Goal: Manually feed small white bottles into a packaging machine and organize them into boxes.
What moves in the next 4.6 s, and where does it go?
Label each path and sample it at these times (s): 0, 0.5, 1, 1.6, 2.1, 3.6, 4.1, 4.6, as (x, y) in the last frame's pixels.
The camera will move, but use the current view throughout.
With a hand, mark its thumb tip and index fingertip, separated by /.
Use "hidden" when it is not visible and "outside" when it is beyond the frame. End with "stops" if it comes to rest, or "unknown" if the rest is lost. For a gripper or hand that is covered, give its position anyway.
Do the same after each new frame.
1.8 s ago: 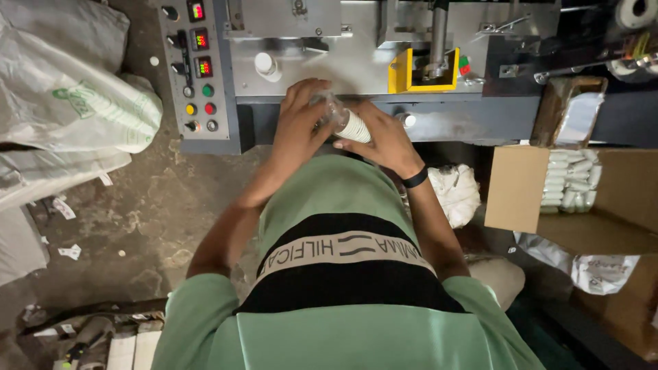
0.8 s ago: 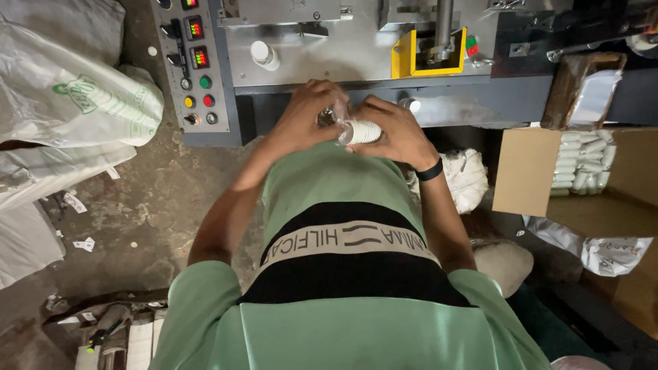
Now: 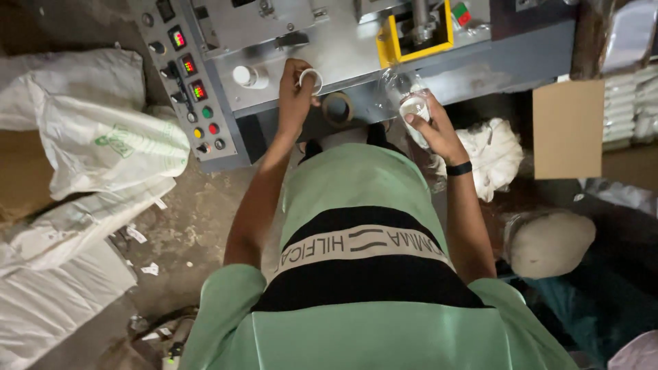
stack of white paper cups in a clear sleeve: (415, 115) (452, 152) (475, 161) (435, 125) (406, 119) (385, 99) (395, 125) (413, 116)
crumpled white paper cups: (309, 81) (338, 30) stops
left hand: (312, 75)/(310, 69) (360, 99)/(349, 90) (412, 103)/(413, 86) (367, 113)/(369, 101) (351, 112)/(350, 92) (374, 107)/(351, 56) (384, 87)/(384, 82) (401, 103)/(401, 95)
right hand: (406, 118)/(407, 97) (443, 142)/(445, 136) (472, 156)/(482, 143) (426, 125)/(428, 110) (396, 118)/(398, 104) (379, 69)/(387, 58) (379, 130)/(393, 76) (403, 128)/(417, 77)

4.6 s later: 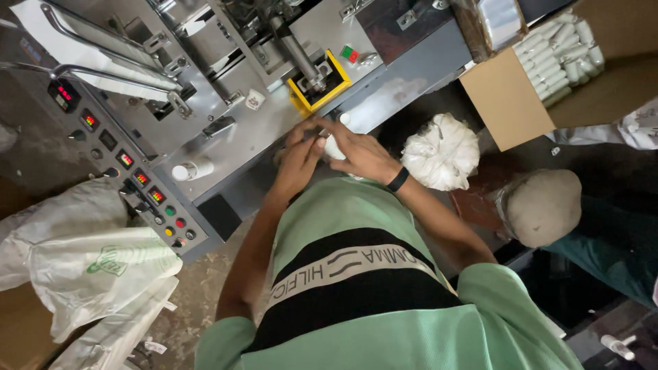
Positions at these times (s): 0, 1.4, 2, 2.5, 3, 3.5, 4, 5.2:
crumpled white paper cups: (254, 99) (253, 104) (259, 172) (262, 201) (267, 200) (273, 196) (277, 194) (226, 206)
short stack of white paper cups: (343, 119) (343, 119) (343, 119) (343, 119) (343, 119) (343, 119) (328, 111) hidden
tall stack of white paper cups: hidden hidden (350, 132) (335, 120) (333, 112) (336, 113) (338, 109) (230, 149)
left hand: (321, 142)/(320, 135) (261, 102)/(245, 95) (259, 166)/(258, 164) (255, 192)/(260, 187) (259, 192)/(259, 189) (263, 189)/(263, 186) (271, 186)/(270, 181) (213, 188)/(229, 180)
right hand: (330, 163)/(320, 119) outside (346, 139)/(345, 121) (342, 135)/(337, 111) (326, 121)/(325, 102) (338, 121)/(329, 105) (330, 119)/(334, 97) (223, 184)/(209, 163)

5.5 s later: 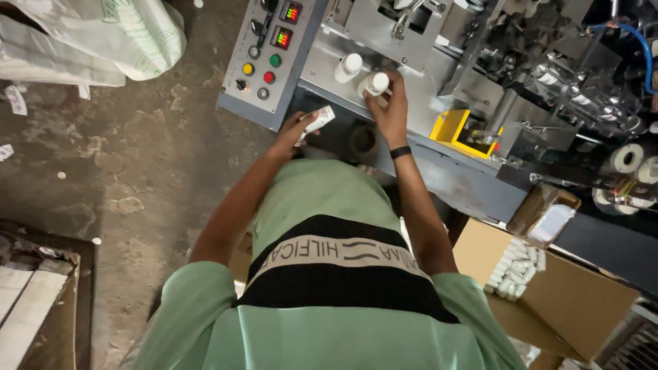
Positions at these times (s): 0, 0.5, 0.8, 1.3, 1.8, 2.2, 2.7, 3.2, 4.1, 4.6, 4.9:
crumpled white paper cups: (318, 120) (319, 115) (334, 112) (344, 113) (330, 111) (343, 163) (367, 172) (405, 190) (449, 193) (490, 185) (456, 154)
tall stack of white paper cups: (374, 85) (363, 74) (354, 70) stops
short stack of white paper cups: hidden hidden (374, 91) (379, 116) (383, 137) (385, 152) (416, 156) stops
clear plastic sleeve: hidden hidden hidden hidden hidden hidden hidden hidden (540, 249) (517, 206) (487, 176)
left hand: (314, 112)/(314, 117) (315, 106)/(317, 112) (330, 100)/(337, 107) (339, 105)/(350, 112) (326, 99)/(336, 106) (368, 144)/(368, 164) (379, 186)/(372, 177) (414, 184)/(411, 184) (450, 201)/(458, 195) (498, 195)/(502, 193) (470, 164)/(472, 160)
right hand: (365, 92)/(383, 72) (356, 79)/(373, 59) (365, 97)/(382, 82) (367, 102)/(374, 86) (364, 90)/(376, 71) (378, 152)/(383, 143) (419, 157)/(421, 154) (528, 206)/(538, 209) (533, 250)/(537, 252) (518, 209)/(530, 206) (486, 194)/(500, 186)

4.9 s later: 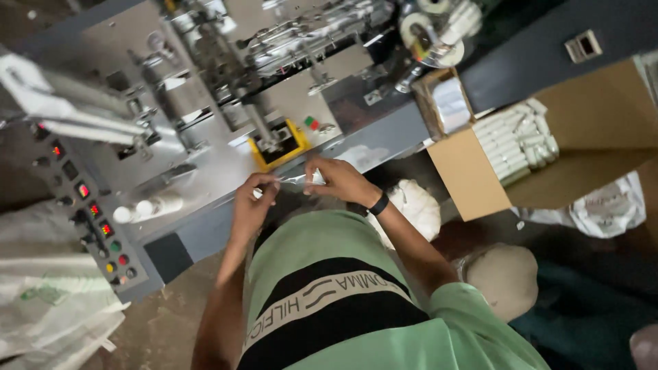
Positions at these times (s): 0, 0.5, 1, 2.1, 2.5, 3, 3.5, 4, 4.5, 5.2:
crumpled white paper cups: (257, 192) (173, 241) (122, 271) (97, 264) hidden hidden hidden hidden hidden (412, 345)
tall stack of white paper cups: (159, 206) (159, 206) (159, 206) (159, 206) (159, 206) (153, 212) (185, 234) (219, 285) outside outside
clear plastic sleeve: (296, 180) (205, 226) (184, 240) (112, 233) (171, 249) (142, 196) (180, 217) (215, 286) outside outside
left hand: (276, 185)/(277, 179) (193, 231)/(196, 228) (139, 263)/(128, 265) (110, 249)/(101, 250) (176, 263)/(178, 261) (162, 229)/(157, 225) (185, 253)/(176, 231) (215, 254)/(227, 252) (339, 352)/(346, 331) (437, 361)/(428, 361)
right hand: (306, 194)/(311, 177) (219, 229)/(211, 220) (185, 255)/(183, 251) (123, 256)/(124, 250) (171, 277)/(173, 271) (181, 197)/(183, 193) (186, 260)/(189, 248) (193, 285)/(192, 277) (336, 360)/(338, 346) outside

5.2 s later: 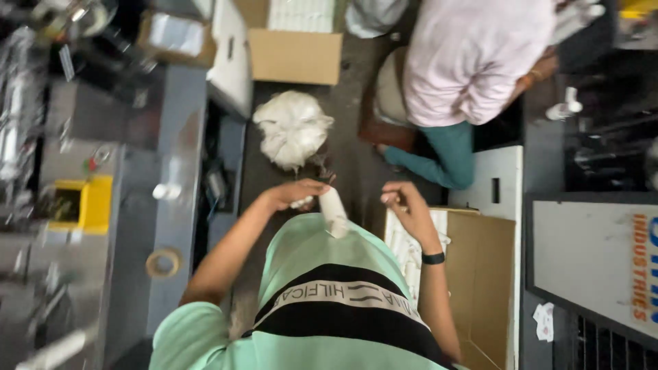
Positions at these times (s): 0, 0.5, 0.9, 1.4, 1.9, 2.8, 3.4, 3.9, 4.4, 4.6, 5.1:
crumpled white paper cups: (301, 202) (332, 141) (352, 101) (406, 132) (409, 145) (407, 136) (403, 126) (450, 120) (450, 112) (449, 110) outside
left hand: (327, 189)/(331, 197) (342, 59)/(337, 85) (363, 93)/(366, 95) (414, 121)/(412, 145) (413, 134)/(408, 143) (410, 130)/(408, 140) (407, 120)/(398, 128) (460, 103)/(445, 114) (460, 122)/(464, 108) (460, 99)/(456, 95) outside
right hand: (387, 197)/(390, 188) (384, 156)/(392, 148) (385, 158)/(395, 155) (404, 121)/(426, 115) (414, 145)/(418, 137) (408, 135)/(418, 130) (413, 124)/(406, 134) (458, 116)/(447, 128) (453, 119)/(444, 133) (451, 106)/(441, 117) (434, 71)/(427, 76)

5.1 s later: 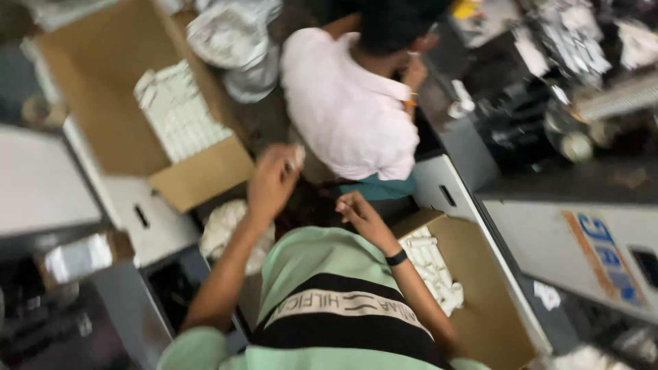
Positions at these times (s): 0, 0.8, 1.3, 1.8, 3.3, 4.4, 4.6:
left hand: (296, 166)/(295, 151) (279, 240)/(276, 235) (289, 278)/(281, 273) outside outside outside outside
right hand: (343, 206)/(339, 207) (353, 253)/(358, 245) (349, 270)/(344, 263) (300, 293)/(293, 290) outside outside outside

